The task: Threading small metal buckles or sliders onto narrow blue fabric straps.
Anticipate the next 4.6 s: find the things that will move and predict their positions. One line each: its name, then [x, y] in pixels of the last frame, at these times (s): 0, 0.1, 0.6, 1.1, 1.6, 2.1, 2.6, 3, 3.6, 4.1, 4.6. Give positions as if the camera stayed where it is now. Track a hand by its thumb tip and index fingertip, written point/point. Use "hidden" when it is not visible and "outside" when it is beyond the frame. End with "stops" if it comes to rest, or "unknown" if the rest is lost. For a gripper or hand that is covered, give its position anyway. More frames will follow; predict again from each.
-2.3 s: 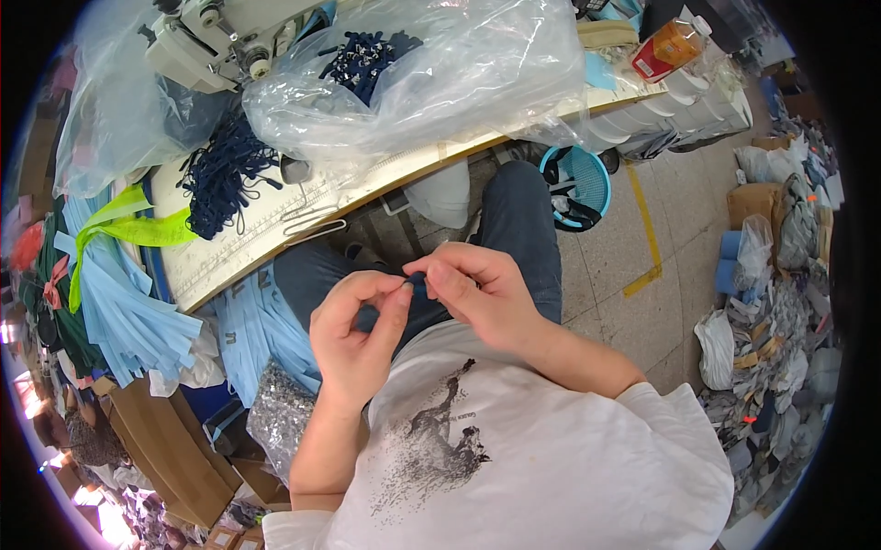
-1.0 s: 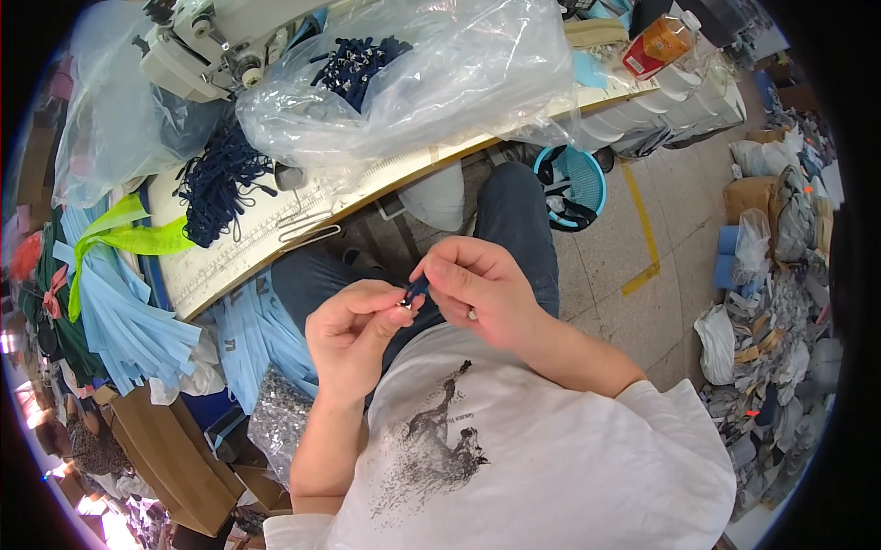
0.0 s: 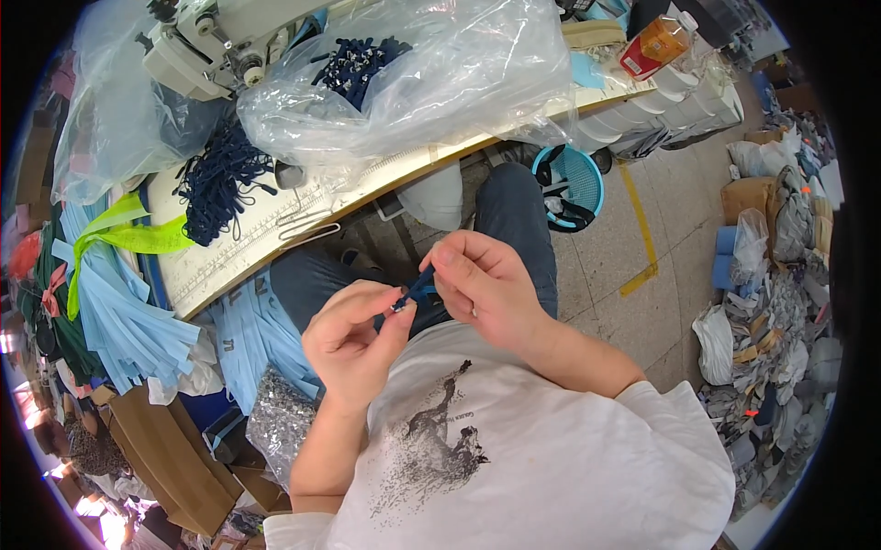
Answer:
navy fabric loop strap: [418, 283] [415, 285] [329, 150] hidden hidden hidden hidden hidden hidden hidden hidden
small metal slider: [399, 304] [393, 304] [316, 153] hidden hidden hidden hidden hidden hidden hidden hidden
navy fabric loop strap: hidden hidden hidden hidden hidden [238, 265] [380, 302] [400, 306] [396, 303] [397, 335] [385, 329]
handful of metal sliders: [474, 311] [472, 313] [460, 291] [456, 311] [456, 323] [455, 310] [452, 288] stops
left hand: [406, 314]/[396, 292] [402, 314]/[391, 294] [338, 171]/[304, 136] [210, 195]/[205, 189] [228, 233]/[226, 237] [186, 266]/[207, 262] [371, 310]/[367, 297] [390, 313]/[389, 307] [408, 318]/[394, 294] [410, 314]/[392, 300] [400, 311]/[389, 299]
right hand: [445, 250]/[428, 269] [444, 253]/[428, 270] [439, 258]/[432, 273] [427, 270]/[410, 293] [415, 285]/[403, 297] [420, 295]/[403, 298] [418, 300]/[409, 292] [416, 310]/[409, 295] [420, 302]/[411, 298] [419, 293]/[409, 293] [419, 287]/[410, 294]

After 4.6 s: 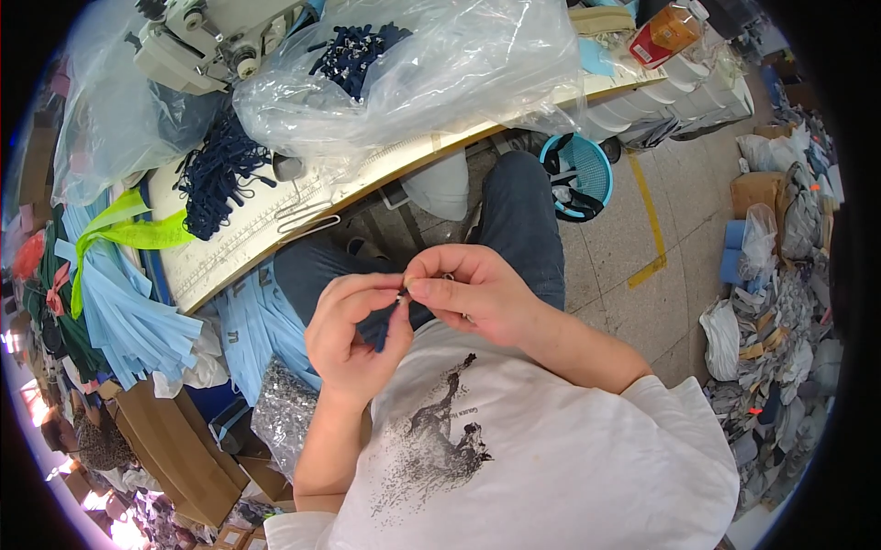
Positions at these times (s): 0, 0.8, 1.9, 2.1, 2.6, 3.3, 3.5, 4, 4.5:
navy fabric loop strap: [385, 324] [402, 297] [417, 285] [421, 288] [419, 279] [404, 273] [300, 102] hidden hidden
small metal slider: [402, 293] [386, 304] [401, 302] [408, 311] [401, 287] [382, 291] [277, 107] hidden hidden
handful of metal sliders: [452, 280] [449, 279] [466, 280] [475, 299] [472, 305] [460, 295] [456, 290] [457, 291] [462, 295]
left hand: [401, 305]/[389, 294] [409, 312]/[396, 291] [408, 310]/[400, 293] [410, 325]/[406, 307] [403, 294]/[394, 274] [388, 296]/[368, 280] [301, 127]/[290, 99] [264, 192]/[261, 171] [177, 200]/[173, 192]
right hand: [421, 282]/[411, 288] [424, 291]/[418, 289] [437, 274]/[433, 276] [441, 255]/[431, 263] [439, 254]/[430, 264] [435, 250]/[429, 261] [436, 261]/[428, 264] [435, 247]/[413, 275] [431, 269]/[400, 271]

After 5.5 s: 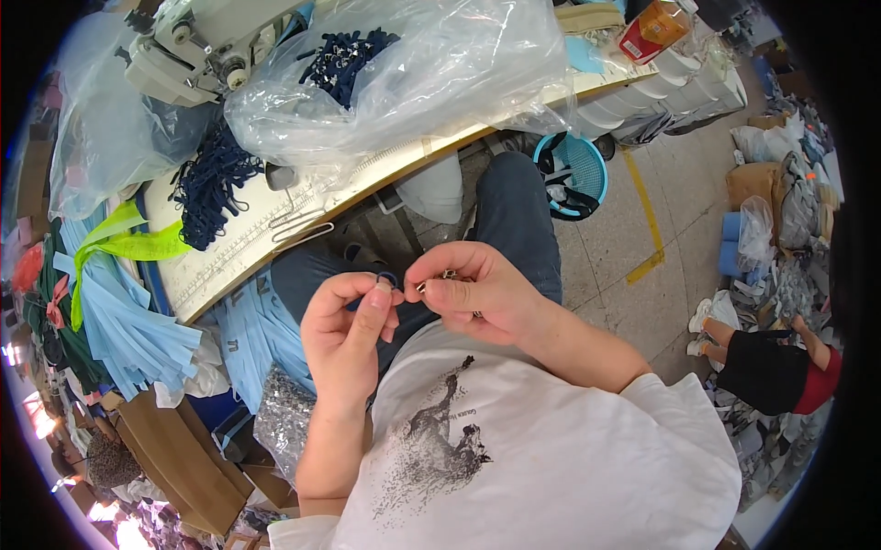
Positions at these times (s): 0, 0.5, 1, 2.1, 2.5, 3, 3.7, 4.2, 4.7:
navy fabric loop strap: [385, 279] [387, 288] [405, 291] [410, 292] [410, 295] [412, 293] [415, 304] [406, 309] [415, 294]
handful of metal sliders: [454, 279] [457, 272] [459, 273] [468, 286] [470, 288] [470, 286] [468, 294] [465, 281] [463, 265]
left hand: [379, 294]/[378, 282] [377, 300]/[374, 282] [393, 308]/[391, 294] [407, 310]/[402, 301] [401, 312]/[400, 298] [404, 314]/[404, 299] [411, 315]/[405, 301] [414, 310]/[407, 290] [409, 317]/[403, 301]
right hand: [437, 276]/[416, 279] [433, 278]/[424, 277] [431, 281]/[413, 276] [420, 309]/[409, 279] [422, 313]/[422, 290] [424, 310]/[423, 288] [421, 327]/[424, 296] [427, 291]/[420, 288] [430, 262]/[423, 266]

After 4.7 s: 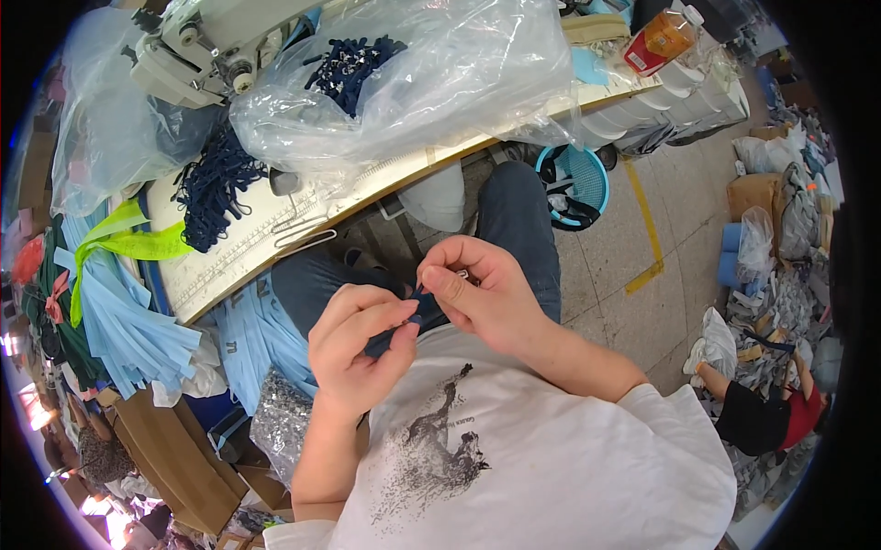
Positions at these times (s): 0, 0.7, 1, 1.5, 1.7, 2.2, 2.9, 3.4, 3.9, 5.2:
navy fabric loop strap: [416, 302] [412, 297] [411, 291] [415, 292] [410, 297] [416, 290] [416, 289] [378, 239] hidden hidden
small metal slider: hidden hidden hidden hidden [398, 298] [390, 314] [394, 313] [361, 245] hidden hidden
handful of metal sliders: [464, 275] [467, 286] [467, 290] [457, 286] [461, 282] [478, 310] [472, 303] [468, 298] [459, 307] [458, 285]
left hand: [409, 325]/[403, 309] [405, 308]/[396, 294] [406, 303]/[396, 294] [405, 308]/[397, 295] [409, 314]/[395, 292] [399, 322]/[386, 300] [408, 319]/[400, 299] [365, 248]/[348, 217] [199, 174]/[197, 161] [304, 283]/[304, 257]
right hand: [431, 272]/[424, 275] [431, 295]/[419, 291] [424, 296]/[422, 284] [422, 298]/[416, 287] [426, 297]/[415, 287] [443, 267]/[426, 271] [442, 267]/[433, 270] [442, 260]/[433, 274] [437, 273]/[425, 287] [430, 299]/[415, 286]

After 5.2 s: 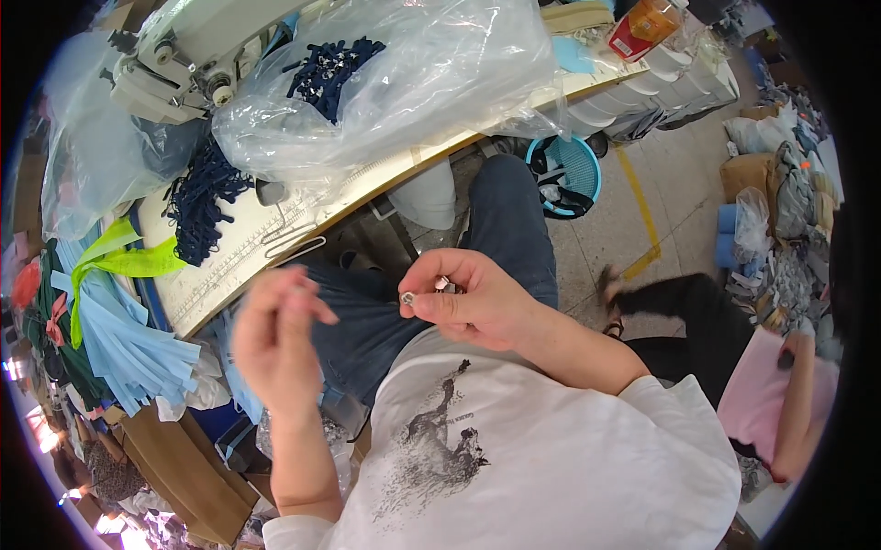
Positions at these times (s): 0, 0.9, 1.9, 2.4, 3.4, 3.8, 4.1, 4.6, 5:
navy fabric loop strap: [300, 285] [389, 312] [385, 303] [386, 305] [392, 308] [369, 347] [371, 338] [389, 313] [402, 295]
left hand: [294, 294]/[292, 268] [385, 328]/[378, 316] [382, 324]/[374, 306] [379, 322]/[371, 311] [385, 323]/[386, 314] [390, 326]/[385, 312] [389, 316]/[382, 303] [396, 312]/[385, 301] [398, 307]/[390, 304]
right hand: [421, 302]/[405, 290] [413, 324]/[399, 303] [415, 320]/[401, 302] [411, 324]/[403, 303] [411, 322]/[404, 301] [410, 328]/[398, 307] [408, 308]/[398, 294] [405, 303]/[394, 298] [412, 277]/[404, 283]

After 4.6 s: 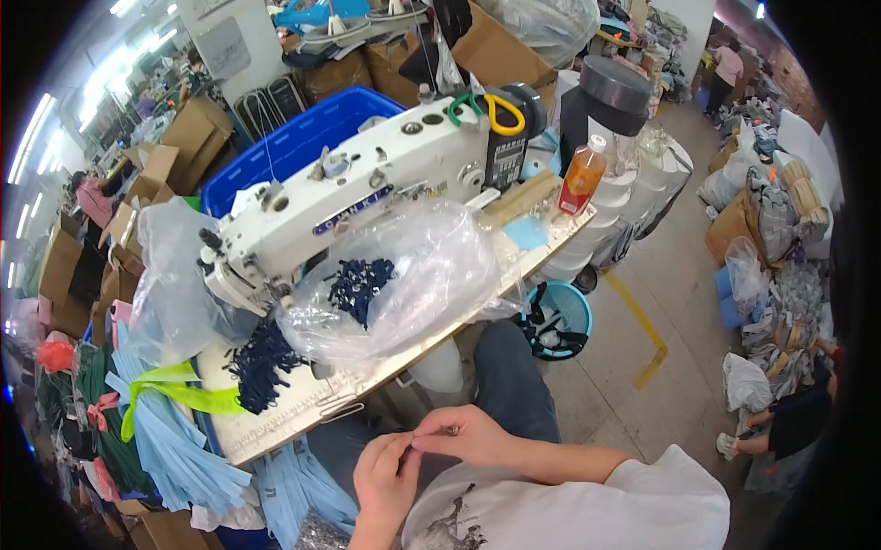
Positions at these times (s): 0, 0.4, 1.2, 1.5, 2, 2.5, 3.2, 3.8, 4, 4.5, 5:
small metal slider: hidden hidden hidden hidden hidden [412, 456] [389, 444] [390, 442] [391, 443] [394, 448] [390, 454]
left hand: [416, 448]/[407, 440] [416, 444]/[410, 441] [418, 445]/[407, 436] [416, 446]/[410, 439] [415, 454]/[409, 440] [419, 469]/[410, 444] [400, 450]/[394, 435] [384, 456]/[384, 430] [388, 464]/[388, 435] [384, 464]/[395, 439] [405, 460]/[397, 443]
right hand: [421, 441]/[414, 439] [425, 423]/[421, 428] [422, 427]/[420, 428] [424, 421]/[420, 422] [421, 437]/[413, 429] [421, 434]/[420, 434] [420, 440]/[415, 439] [417, 435]/[415, 435] [418, 431]/[416, 431] [417, 428]/[413, 426] [416, 447]/[409, 432]

